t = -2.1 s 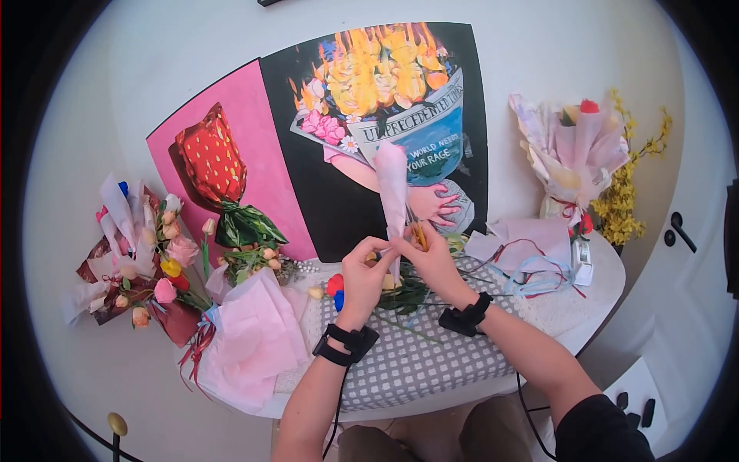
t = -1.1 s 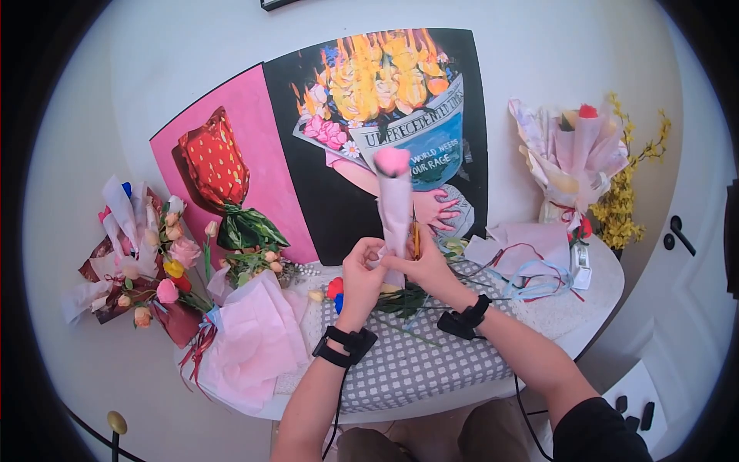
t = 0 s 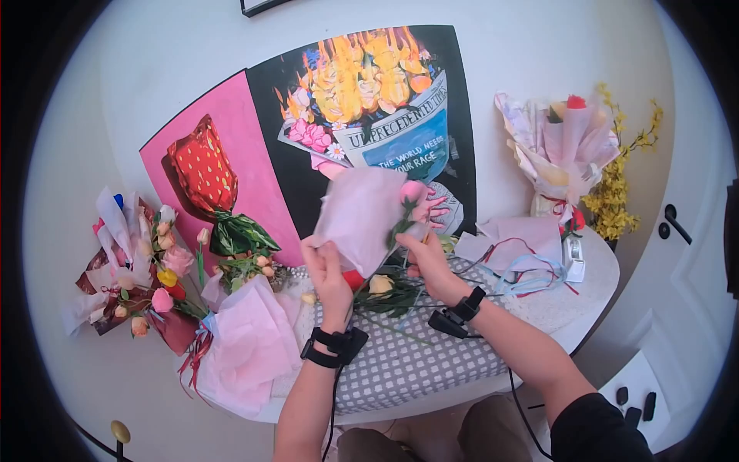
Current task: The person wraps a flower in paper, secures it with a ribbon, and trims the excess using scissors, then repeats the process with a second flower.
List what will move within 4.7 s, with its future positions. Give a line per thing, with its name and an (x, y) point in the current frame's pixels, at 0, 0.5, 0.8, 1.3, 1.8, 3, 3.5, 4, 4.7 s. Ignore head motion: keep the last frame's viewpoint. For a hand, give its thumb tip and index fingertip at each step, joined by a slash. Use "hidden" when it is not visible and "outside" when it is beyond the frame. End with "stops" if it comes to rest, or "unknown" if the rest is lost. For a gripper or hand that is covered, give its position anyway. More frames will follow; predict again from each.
pink rose with leafy stem: (408, 211) (400, 254) (401, 248) (398, 253) (393, 251) (311, 283) hidden hidden hidden
pale pink wrapping paper sheet: (359, 216) (341, 210) (328, 206) (207, 303) (235, 336) (244, 342) stops
left hand: (334, 241)/(333, 239) (309, 245)/(308, 242) (286, 242)/(285, 241) (171, 334)/(176, 339) (214, 354)/(186, 352) (370, 255)/(381, 267) (436, 235)/(434, 253) (581, 155)/(574, 146) (580, 177)/(575, 153)
right hand: (401, 229)/(407, 237) (403, 235)/(414, 233) (404, 241)/(417, 240) (407, 223)/(412, 234) (406, 228)/(412, 247) (452, 198)/(439, 203) (410, 250)/(423, 253) (422, 258)/(428, 254) (428, 259)/(411, 249)

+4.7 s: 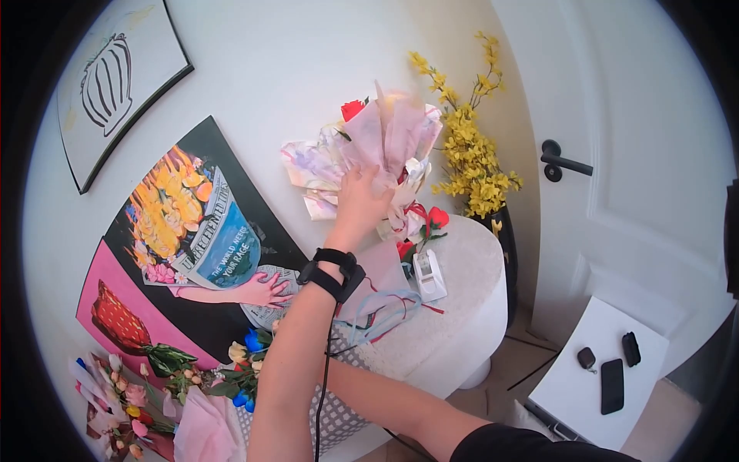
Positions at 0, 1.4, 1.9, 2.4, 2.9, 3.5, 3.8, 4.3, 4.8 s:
red rose in pink paper cone: (366, 141) (179, 192) (164, 325) (190, 324) (225, 298) (236, 292) (243, 281) (219, 307) (214, 312)
red ribbon: hidden (247, 228) (209, 363) (218, 371) (241, 345) (243, 348) (241, 342) (245, 356) (232, 365)
left hand: (388, 190)/(374, 166) (207, 227)/(187, 210) (189, 347)/(173, 334) (203, 355)/(192, 348) (240, 361)/(240, 355) (242, 362)/(243, 365) (234, 358)/(234, 356) (240, 361)/(242, 358) (236, 365)/(233, 361)
right hand: (285, 334)/(268, 332) (280, 320)/(286, 318) (247, 318)/(254, 317) (212, 359)/(214, 351) (238, 325)/(235, 326) (244, 317)/(244, 320) (248, 304)/(248, 309) (237, 332)/(230, 331) (231, 335)/(226, 333)

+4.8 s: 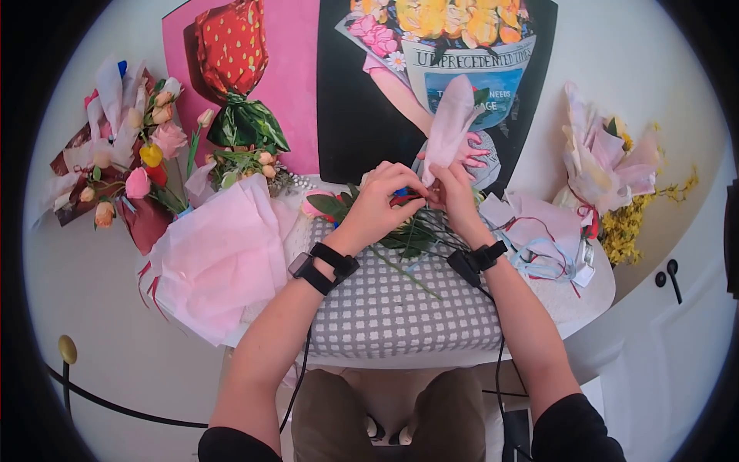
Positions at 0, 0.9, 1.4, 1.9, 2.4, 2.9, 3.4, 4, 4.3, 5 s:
red rose in pink paper cone: (450, 127) (432, 133) (436, 129) (426, 121) (454, 119) (447, 86) (424, 84) (420, 77) (440, 78) (453, 101)
red ribbon: (413, 194) (422, 199) (413, 192) (416, 187) (418, 182) (392, 162) (400, 167) (391, 157) (400, 159) (408, 166)
left hand: (418, 198)/(422, 191) (416, 196)/(411, 194) (408, 199)/(404, 194) (407, 202)/(404, 196) (414, 192)/(412, 187) (405, 173)/(405, 173) (408, 176)/(407, 172) (393, 163)/(398, 167) (401, 166)/(402, 169) (407, 174)/(414, 179)
right hand: (436, 163)/(421, 155) (431, 166)/(415, 160) (427, 165)/(413, 158) (417, 169)/(406, 159) (440, 153)/(423, 138) (428, 162)/(433, 155) (416, 175)/(418, 169) (420, 179)/(425, 175) (420, 174)/(422, 163) (421, 183)/(428, 176)

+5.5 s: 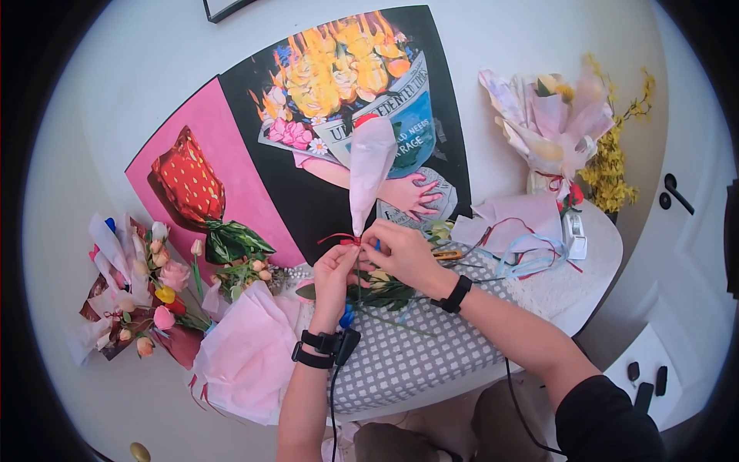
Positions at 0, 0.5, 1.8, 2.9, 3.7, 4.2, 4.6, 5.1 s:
red rose in pink paper cone: (368, 165) (386, 170) (390, 172) (356, 172) (355, 176) (359, 152) (360, 165) (404, 172)
red ribbon: (348, 240) (347, 237) (352, 238) (353, 245) (355, 243) (350, 240) (356, 238) (360, 250)
left hand: (353, 246)/(362, 248) (351, 246)/(359, 254) (354, 247)/(358, 250) (345, 245)/(352, 252) (348, 246)/(351, 246) (339, 241)/(350, 243) (356, 246)/(356, 245) (357, 249)/(354, 246)
right hand: (366, 250)/(370, 241) (362, 253)/(368, 245) (366, 255)/(369, 245) (363, 248)/(373, 263) (370, 241)/(360, 252) (378, 219)/(380, 210) (363, 244)/(367, 233) (371, 231)/(366, 226)

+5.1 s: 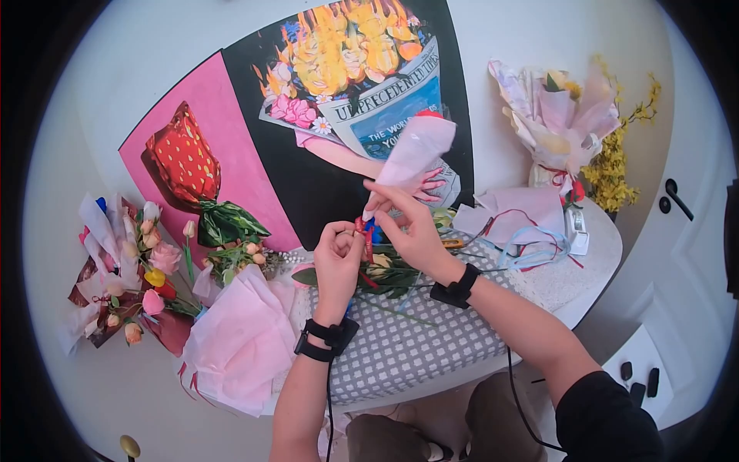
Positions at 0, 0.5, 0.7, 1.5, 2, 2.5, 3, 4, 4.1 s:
red rose in pink paper cone: (413, 154) (399, 163) (403, 162) (380, 145) (363, 126) (334, 129) (349, 133) (392, 137) (401, 146)
red ribbon: (364, 233) (350, 232) (366, 244) (359, 232) (371, 218) (401, 229) (388, 276) (556, 260) (556, 260)
left hand: (360, 233)/(356, 229) (357, 231)/(359, 229) (368, 239)/(364, 232) (350, 228)/(354, 220) (319, 222)/(333, 220) (326, 224)/(333, 226) (331, 223)/(338, 224) (351, 227)/(345, 231) (355, 230)/(348, 233)
right hand: (377, 213)/(372, 208) (368, 228)/(375, 232) (369, 228)/(379, 239) (369, 226)/(370, 214) (419, 188)/(409, 192) (426, 179)/(420, 171) (367, 253)/(375, 248) (408, 226)/(410, 218) (371, 210)/(364, 205)

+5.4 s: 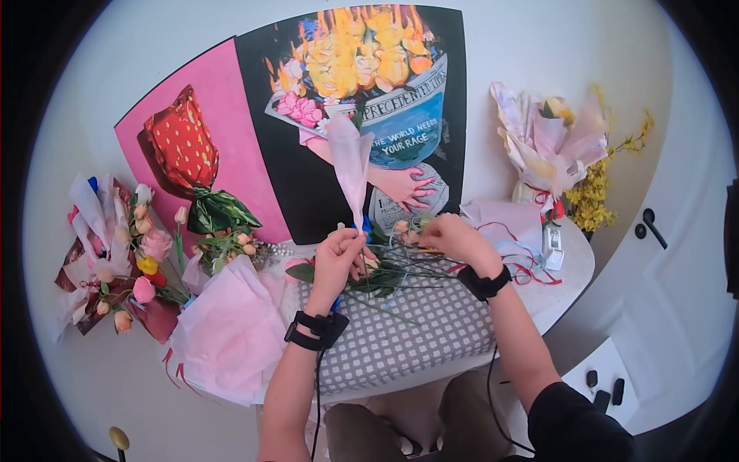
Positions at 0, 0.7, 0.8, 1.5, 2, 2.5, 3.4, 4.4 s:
small yellow-handled scissors: (427, 248) (437, 235) (418, 221) (388, 236) stops
red rose in pink paper cone: (350, 162) (372, 157) (362, 162) (356, 159) (368, 159) (380, 161) (334, 163) (322, 177)
right hand: (420, 239)/(426, 240) (441, 238)/(441, 231) (429, 230)/(429, 220) (393, 226)/(392, 252) (391, 231)/(394, 258) stops

